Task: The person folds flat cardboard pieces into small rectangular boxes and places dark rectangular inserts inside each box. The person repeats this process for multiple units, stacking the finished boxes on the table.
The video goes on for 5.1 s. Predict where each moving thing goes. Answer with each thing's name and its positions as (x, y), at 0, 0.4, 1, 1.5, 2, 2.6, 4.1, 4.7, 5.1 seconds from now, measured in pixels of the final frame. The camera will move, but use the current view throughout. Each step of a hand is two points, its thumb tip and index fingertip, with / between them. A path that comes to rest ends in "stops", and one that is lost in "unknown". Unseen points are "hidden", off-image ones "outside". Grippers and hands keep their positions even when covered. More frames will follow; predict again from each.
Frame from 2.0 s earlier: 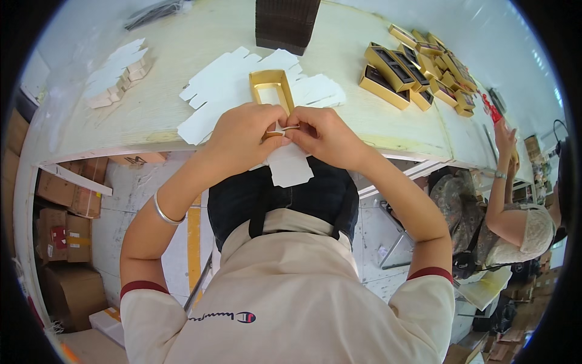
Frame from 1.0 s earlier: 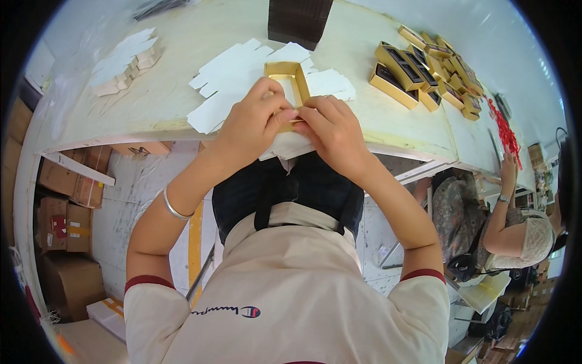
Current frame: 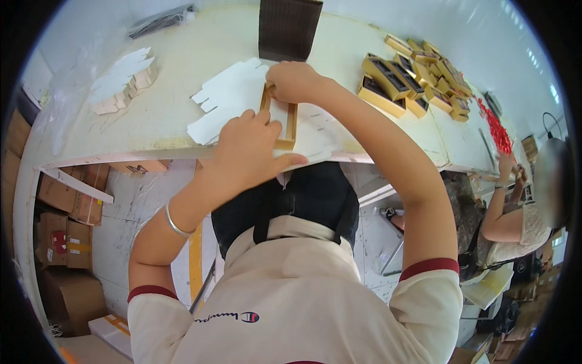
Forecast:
gold cardboard box: (280, 116) (264, 117) (263, 118) (276, 120) (282, 138) (287, 138) (403, 72) stops
dark plastic insert tray: hidden hidden hidden (337, 117) (284, 116) (284, 121) (405, 67) stops
stack of flat white cardboard blanks: (259, 105) (259, 105) (259, 105) (259, 105) (259, 105) (259, 105) (286, 143) (294, 156) (294, 156)
left hand: (290, 150)/(269, 140) (255, 152)/(255, 103) (249, 144)/(244, 104) (259, 141)/(273, 93) (253, 143)/(266, 99) (293, 150)/(292, 100) (266, 145)/(268, 113) (274, 135)/(270, 132) (276, 144)/(272, 136)
right hand: (277, 91)/(276, 88) (300, 10)/(303, 6) outside (348, 90)/(343, 98) (318, 109)/(309, 90) (315, 132)/(300, 118) (336, 115)/(330, 93) (303, 129)/(306, 122) (306, 147)/(301, 135)

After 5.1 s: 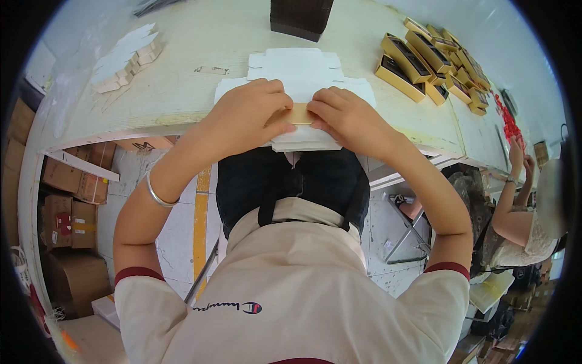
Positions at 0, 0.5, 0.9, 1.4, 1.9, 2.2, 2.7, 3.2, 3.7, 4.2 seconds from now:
gold cardboard box: (296, 91) (296, 84) (314, 56) (291, 98) (291, 92) (294, 92) (293, 87) (289, 95) (299, 103) (293, 97)
left hand: (286, 120)/(282, 111) (288, 86)/(282, 84) (302, 51)/(296, 49) (298, 89)/(292, 72) (292, 139)/(287, 121) (297, 122)/(287, 118) (283, 73)/(277, 63) (264, 81)/(286, 59) (276, 141)/(288, 119) (296, 125)/(293, 119)
right hand: (319, 125)/(314, 112) (305, 90)/(310, 92) (303, 82)/(282, 73) (335, 125)/(330, 116) (323, 116)/(320, 100) (322, 119)/(315, 107) (307, 95)/(313, 95) (318, 123)/(313, 110) (314, 131)/(320, 122) (309, 121)/(286, 84)

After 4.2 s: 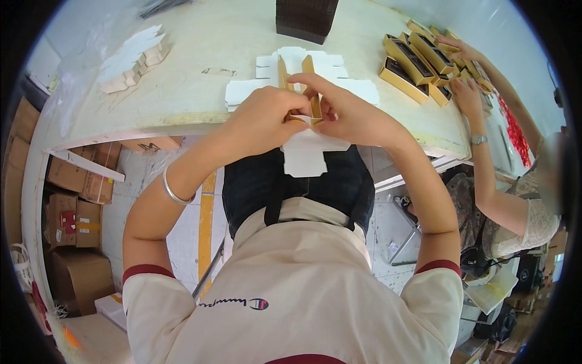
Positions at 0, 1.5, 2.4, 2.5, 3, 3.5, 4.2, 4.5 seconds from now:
gold cardboard box: (299, 98) (296, 87) (316, 71) (305, 93) (311, 101) (306, 99) (306, 89) (306, 90)
left hand: (303, 126)/(300, 120) (301, 106)/(296, 88) (293, 83)/(289, 72) (287, 105)/(283, 96) (277, 83)/(285, 77) (285, 138)/(289, 120) (314, 128)/(303, 118) (311, 123)/(296, 119)
right hand: (316, 122)/(293, 85) (306, 106)/(307, 90) (330, 104)/(336, 99) (324, 126)/(323, 120) (362, 116)/(335, 103) (326, 128)/(334, 120) (319, 127)/(317, 106) (337, 150)/(317, 112)

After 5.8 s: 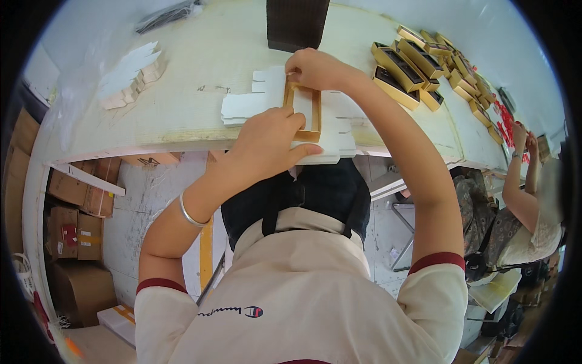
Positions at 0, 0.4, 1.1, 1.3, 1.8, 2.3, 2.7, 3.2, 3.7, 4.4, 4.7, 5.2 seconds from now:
gold cardboard box: (304, 109) (302, 103) (292, 111) (293, 110) (287, 115) (304, 130) (293, 126) (304, 128) (303, 128) (295, 117) (373, 98) (391, 80)
dark plastic insert tray: hidden hidden hidden hidden outside (312, 110) (305, 110) (306, 109) (302, 110) (300, 104) (380, 89) (397, 73)
left hand: (312, 147)/(294, 134) (301, 137)/(294, 106) (278, 144)/(279, 91) (283, 141)/(274, 89) (275, 140)/(266, 90) (284, 140)/(295, 87) (282, 129)/(290, 89) (298, 132)/(306, 89) (295, 127)/(302, 92) (290, 105)/(295, 79) (208, 270)/(276, 245) unknown
right hand: (290, 79)/(291, 78) (313, 83)/(317, 83) (320, 2)/(324, 1) (319, 1)/outside outside (324, 83)/(336, 93) (344, 120)/(330, 104) (333, 117)/(314, 106) (322, 133)/(312, 114) (303, 140)/(308, 112) (392, 121)/(391, 100) (406, 94)/(404, 74)

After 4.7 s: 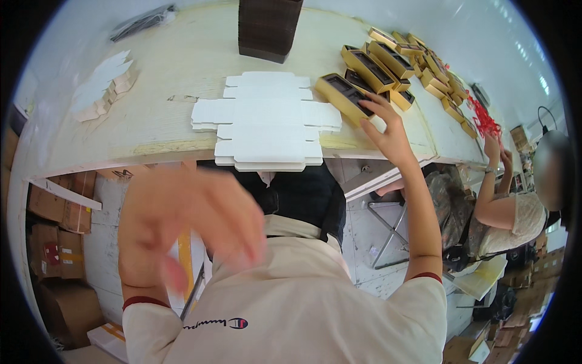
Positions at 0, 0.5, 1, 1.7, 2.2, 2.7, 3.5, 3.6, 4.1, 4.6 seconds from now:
gold cardboard box: (342, 102) (361, 83) stops
dark plastic insert tray: (348, 93) (366, 76) stops
gold cardboard box: (266, 116) (266, 116) (267, 120) (271, 112) (265, 108) (277, 77) (265, 122) (260, 121) (261, 118) (266, 115)
right hand: (362, 123)/(361, 103) (376, 96)/(374, 76) (297, 170)/(293, 133) (289, 121)/(287, 113) (293, 127)/(290, 122) (280, 77)/(283, 78) (276, 133)/(282, 127) (275, 132)/(279, 122) (284, 120)/(285, 117) (284, 123)/(287, 119)

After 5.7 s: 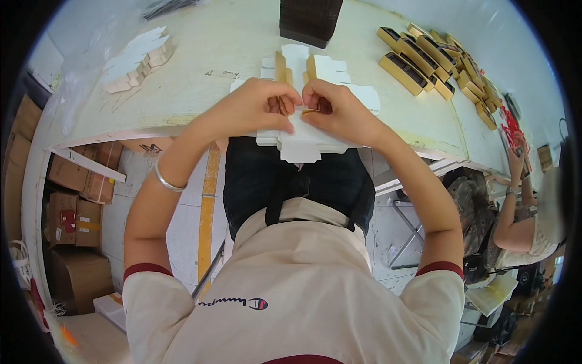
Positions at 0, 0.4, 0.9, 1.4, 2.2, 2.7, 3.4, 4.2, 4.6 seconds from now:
gold cardboard box: (297, 98) (297, 99) (297, 94) (297, 89) (310, 98) (306, 108) (305, 104) (308, 97) (308, 98)
left hand: (288, 127)/(291, 109) (299, 114)/(296, 110) (299, 98)/(292, 111) (301, 115)/(294, 111) (288, 119)/(274, 106) (290, 138)/(294, 122) (305, 136)/(304, 121) (306, 129)/(303, 124) (311, 112)/(308, 95)
right hand: (308, 119)/(306, 106) (316, 130)/(297, 89) (313, 120)/(316, 108) (308, 123)/(307, 115) (345, 113)/(340, 91) (341, 121)/(331, 109) (320, 132)/(328, 126) (324, 143)/(317, 120) (316, 125)/(320, 105)

